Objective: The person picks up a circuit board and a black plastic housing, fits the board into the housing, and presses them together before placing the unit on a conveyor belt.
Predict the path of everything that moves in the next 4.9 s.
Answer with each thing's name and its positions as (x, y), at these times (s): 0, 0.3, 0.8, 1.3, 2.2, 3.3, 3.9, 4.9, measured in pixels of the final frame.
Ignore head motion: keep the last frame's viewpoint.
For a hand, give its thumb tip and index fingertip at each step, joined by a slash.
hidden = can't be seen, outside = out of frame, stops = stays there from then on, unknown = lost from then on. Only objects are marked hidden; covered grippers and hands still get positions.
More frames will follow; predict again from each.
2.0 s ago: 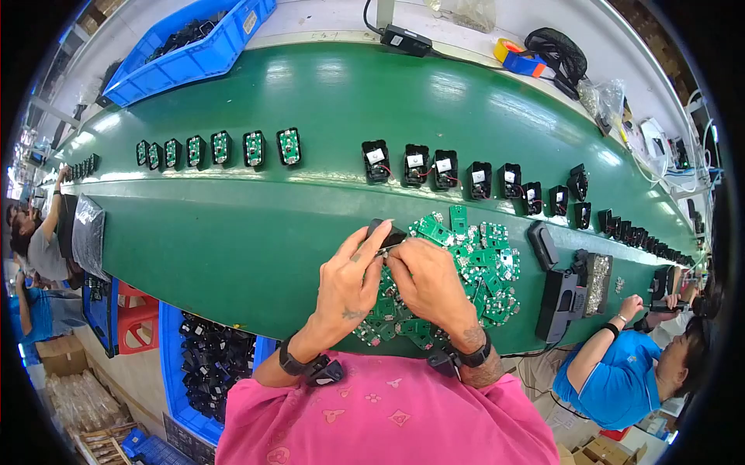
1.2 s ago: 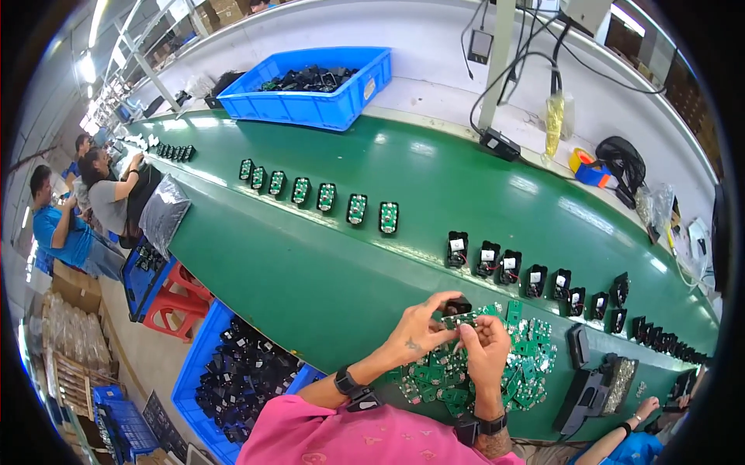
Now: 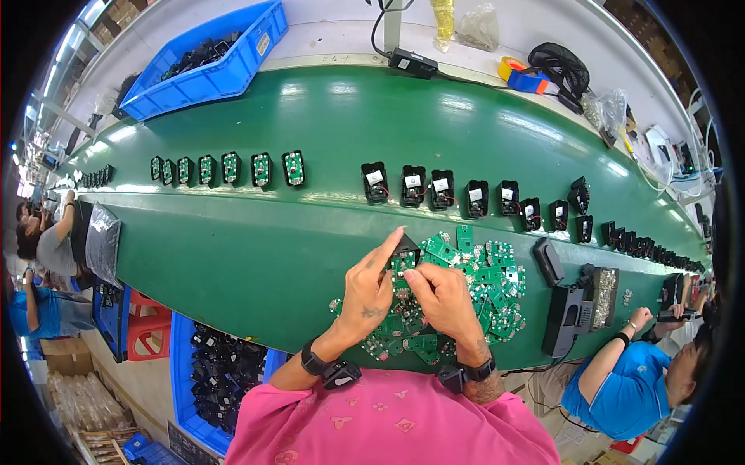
black plastic housing: (403, 253) (401, 256) (403, 256) (400, 257) (333, 169) stops
green circuit board: (403, 266) (402, 259) (402, 259) (400, 259) (334, 168) stops
black plastic housing: (375, 183) (375, 183) (375, 183) (375, 183) (375, 183) (404, 260) (409, 263) (427, 260)
green circuit board: hidden hidden hidden hidden hidden (435, 251) (430, 252) (431, 271)
left hand: (385, 270)/(398, 231) (391, 267)/(396, 234) (397, 256)/(399, 238) (394, 259)/(394, 242) (379, 215)/(372, 165) (420, 268)/(382, 231) (422, 273)/(383, 235) (421, 276)/(415, 239)
right hand: (408, 274)/(417, 286) (410, 265)/(420, 278) (408, 261)/(411, 233) (404, 261)/(403, 235) (367, 334)/(356, 314) (432, 265)/(456, 230) (436, 267)/(454, 235) (438, 288)/(447, 265)

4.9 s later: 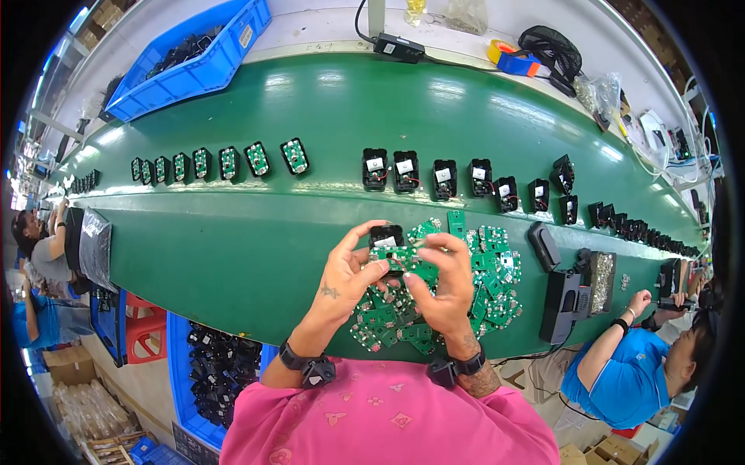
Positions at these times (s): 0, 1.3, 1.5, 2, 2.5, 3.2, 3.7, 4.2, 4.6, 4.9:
black plastic housing: (387, 245) (403, 252) (402, 257) (403, 263) (389, 253) (414, 262) (410, 255) (412, 256) (402, 245) (331, 177)
green circuit board: (398, 258) (407, 268) (405, 273) (408, 275) (404, 262) (415, 283) (412, 264) (413, 257) (403, 245) (331, 176)
left hand: (387, 264)/(381, 224) (397, 278)/(400, 230) (396, 284)/(403, 236) (394, 288)/(407, 244) (395, 276)/(383, 234) (400, 276)/(408, 236) (393, 270)/(399, 230) (401, 255)/(404, 235) (389, 237)/(390, 219) (320, 169)/(321, 157)
right hand: (408, 277)/(414, 251) (414, 280)/(419, 280) (415, 284)/(421, 285) (414, 285)/(419, 285) (419, 265)/(420, 263) (419, 271)/(424, 283) (412, 265)/(423, 279) (412, 259)/(413, 227) (397, 245)/(396, 218) (410, 274)/(421, 261)

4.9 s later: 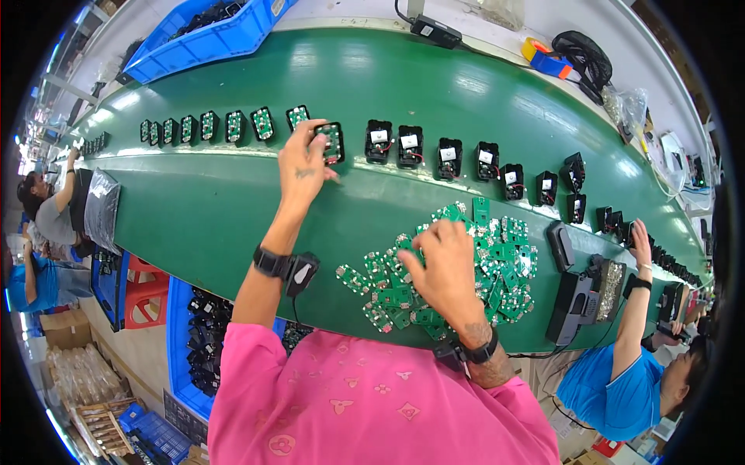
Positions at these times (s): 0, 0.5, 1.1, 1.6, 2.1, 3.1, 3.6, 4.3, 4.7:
black plastic housing: (329, 143) (338, 128) stops
green circuit board: (329, 142) (338, 126) stops
black plastic housing: (378, 141) (378, 141) (391, 206) (406, 230) (424, 231) (425, 226) (430, 224) (434, 233) (440, 236)
green circuit board: hidden hidden (436, 241) (420, 233) (423, 239) (427, 235) (435, 235) (434, 244) (442, 244)
left hand: (322, 137)/(325, 125) (376, 164)/(375, 109) (400, 230)/(402, 199) (402, 239)/(412, 234) (420, 255)/(417, 207) (418, 248)/(414, 204) (419, 251)/(434, 214) (430, 260)/(427, 213) (438, 259)/(447, 219)
right hand: (404, 253)/(416, 240) (403, 260)/(401, 231) (431, 250)/(446, 231) (434, 232)/(442, 226) (431, 242)/(436, 228) (438, 248)/(442, 244) (438, 253)/(442, 248) (452, 234)/(455, 232) (457, 238)/(457, 254)

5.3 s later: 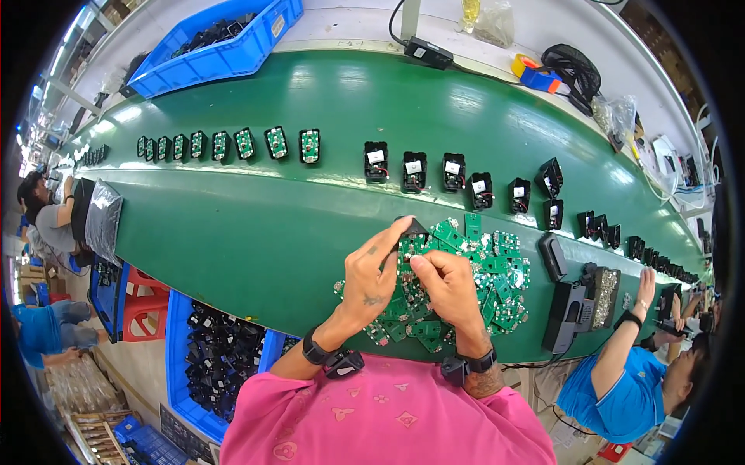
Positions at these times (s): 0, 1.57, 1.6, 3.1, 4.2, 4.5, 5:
black plastic housing: (413, 238) (419, 246) (419, 246) (370, 211) (341, 152) stops
green circuit board: (412, 252) (421, 251) (421, 251) (370, 211) (341, 151) stops
black plastic housing: (376, 162) (376, 162) (376, 162) (376, 162) (385, 207) (413, 238) (413, 237)
green circuit board: hidden hidden hidden hidden (434, 245) (420, 254) (424, 251)
left hand: (392, 252)/(405, 217) (403, 257)/(407, 220) (406, 258)/(410, 222) (361, 203)/(357, 189) (399, 219)/(390, 186) (413, 260)/(422, 234) (413, 257)/(418, 251)
right hand: (412, 260)/(419, 277) (424, 257)/(430, 270) (424, 257)/(430, 270) (422, 253)/(426, 230) (425, 266)/(434, 232) (428, 266)/(427, 248) (431, 259)/(431, 243)

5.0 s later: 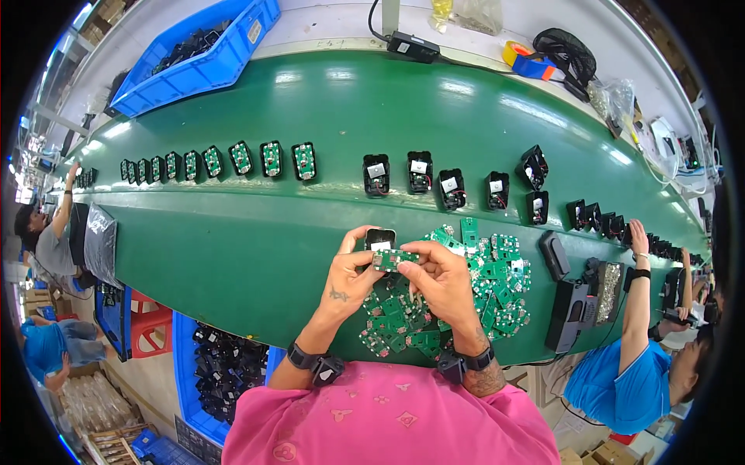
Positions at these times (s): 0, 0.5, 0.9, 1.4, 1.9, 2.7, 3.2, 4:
black plastic housing: (381, 245) (392, 243) (402, 247) (402, 246) (415, 244) (417, 260) (418, 260) (409, 240)
green circuit board: (395, 259) (402, 260) (401, 261) (406, 256) (418, 265) (415, 277) (417, 277) (406, 248)
left hand: (385, 266)/(390, 260) (395, 273)/(394, 234) (397, 269)/(395, 227) (399, 269)/(395, 229) (404, 272)/(408, 236) (403, 285)/(413, 249) (408, 286)/(421, 253) (406, 263)/(403, 219)
right hand: (401, 268)/(402, 250) (410, 265)/(410, 247) (412, 271)/(407, 255) (421, 264)/(422, 259) (422, 286)/(427, 284) (426, 293)/(431, 293) (425, 289)/(429, 289) (415, 259)/(418, 260)

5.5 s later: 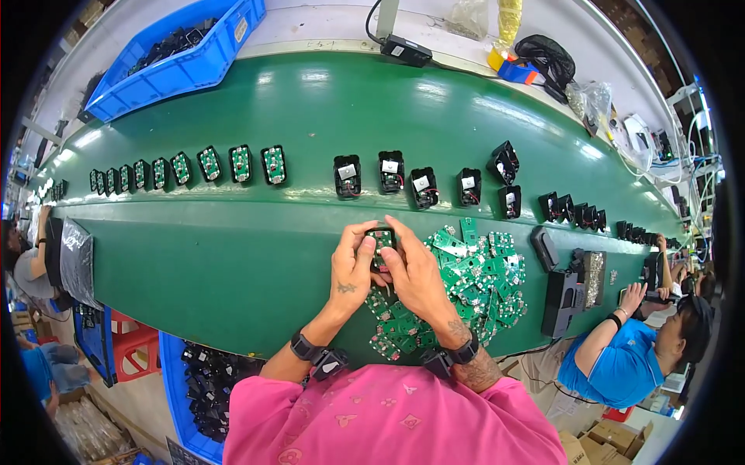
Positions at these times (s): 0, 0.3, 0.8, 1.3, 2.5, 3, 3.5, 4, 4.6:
black plastic housing: (381, 248) (380, 246) (376, 246) (308, 168) (317, 166) stops
green circuit board: (381, 248) (380, 246) (376, 248) (308, 166) (317, 165) stops
black plastic housing: (347, 177) (347, 177) (347, 177) (347, 177) (391, 233) (402, 241) (396, 246) (401, 257) (407, 265)
green circuit board: hidden hidden hidden hidden (412, 265) (412, 258) (420, 272) (422, 279) (429, 264)
left hand: (372, 239)/(375, 225) (368, 239)/(372, 227) (366, 240)/(363, 228) (299, 158)/(299, 151) (396, 253)/(403, 241) (409, 264)/(417, 250) (404, 260)/(408, 256) (407, 259)/(405, 251) (404, 264)/(406, 259)
right hand: (390, 249)/(393, 222) (386, 245)/(385, 222) (382, 240)/(380, 221) (389, 297)/(387, 270) (423, 264)/(418, 260) (423, 258)/(421, 256) (424, 279)/(422, 249) (424, 282)/(422, 260) (434, 268)/(434, 247)

